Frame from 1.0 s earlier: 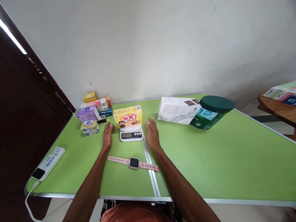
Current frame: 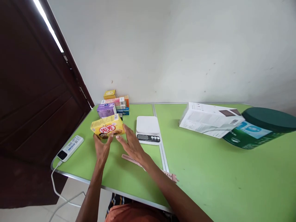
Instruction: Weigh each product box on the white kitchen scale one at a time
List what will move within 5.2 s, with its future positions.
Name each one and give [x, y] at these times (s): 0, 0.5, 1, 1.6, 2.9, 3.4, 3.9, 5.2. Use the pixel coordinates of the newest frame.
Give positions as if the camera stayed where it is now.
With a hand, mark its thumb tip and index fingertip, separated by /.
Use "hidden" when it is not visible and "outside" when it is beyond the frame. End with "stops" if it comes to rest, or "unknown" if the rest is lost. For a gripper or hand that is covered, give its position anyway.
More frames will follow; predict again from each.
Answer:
yellow snack box: [107, 126] [101, 127] [105, 124] stops
white product box: [210, 120] [210, 120] [210, 120] [211, 117] [151, 114] [147, 117] [147, 117] [124, 120]
left hand: [112, 133]/[101, 131] [103, 134]/[94, 133] [105, 133]/[85, 129] [200, 118]/[178, 110] [141, 115]/[140, 112] [122, 116]/[131, 115] [119, 117]/[129, 119] [111, 130]/[108, 122]
right hand: [116, 136]/[121, 124] [104, 136]/[110, 126] [131, 135]/[132, 124] [229, 130]/[226, 127] [164, 125]/[165, 116] [177, 126]/[170, 122] [178, 127]/[170, 128] [138, 135]/[143, 118]

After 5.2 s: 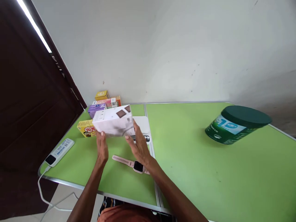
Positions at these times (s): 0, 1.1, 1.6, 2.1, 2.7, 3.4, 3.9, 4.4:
white product box: [113, 121] [88, 131] stops
dark green round tub: [236, 125] [236, 125] [236, 125] [208, 125] [177, 125] [137, 113] stops
left hand: [100, 132]/[98, 123] [91, 139]/[74, 137] [156, 143]/[135, 124] [204, 151]/[177, 125] [183, 140]/[166, 123] [143, 125]/[133, 116] [136, 124]/[128, 114] [120, 121]/[122, 120]
right hand: [126, 135]/[132, 118] [95, 147]/[105, 129] [266, 135]/[271, 130] unknown

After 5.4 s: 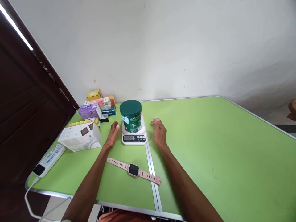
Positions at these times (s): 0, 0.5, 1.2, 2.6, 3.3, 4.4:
white product box: [80, 136] [80, 136] [80, 136] [79, 139] [127, 118] [132, 117]
dark green round tub: [131, 115] [131, 115] [107, 120] [102, 119] stops
right hand: [157, 119]/[150, 122] [136, 115]/[133, 112] [103, 118]/[109, 117] [83, 147]/[92, 129] [133, 126]/[141, 110] [158, 120]/[150, 119]

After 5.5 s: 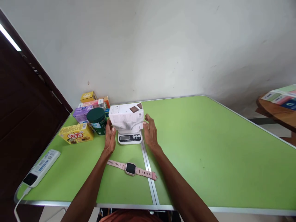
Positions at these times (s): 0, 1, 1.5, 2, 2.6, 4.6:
white product box: [127, 117] [172, 105] [167, 94] stops
dark green round tub: [98, 120] [98, 120] [98, 120] [98, 120] [99, 119] [126, 114]
left hand: [114, 127]/[111, 117] [174, 115]/[156, 104] [171, 105]/[151, 99] [158, 111]/[146, 100] [107, 125]/[90, 120] [109, 123]/[106, 119]
right hand: [144, 121]/[143, 114] [172, 113]/[181, 106] [168, 102]/[176, 98] [166, 107]/[176, 106] [96, 116]/[101, 109] [146, 119]/[146, 117]

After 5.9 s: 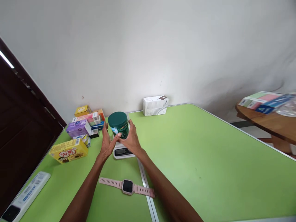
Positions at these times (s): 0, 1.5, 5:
dark green round tub: [119, 125] hidden [175, 101]
left hand: [119, 134]/[107, 122] [179, 151]/[161, 138] [97, 141]/[98, 139]

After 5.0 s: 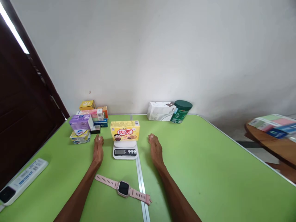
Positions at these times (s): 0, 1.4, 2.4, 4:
yellow snack box: [125, 131] [142, 124] [186, 116] [171, 121]
left hand: [98, 136]/[99, 134] [130, 129]/[123, 120] [186, 126]/[167, 113] [77, 133]/[79, 132]
right hand: [151, 136]/[147, 134] [144, 132]/[144, 126] unknown

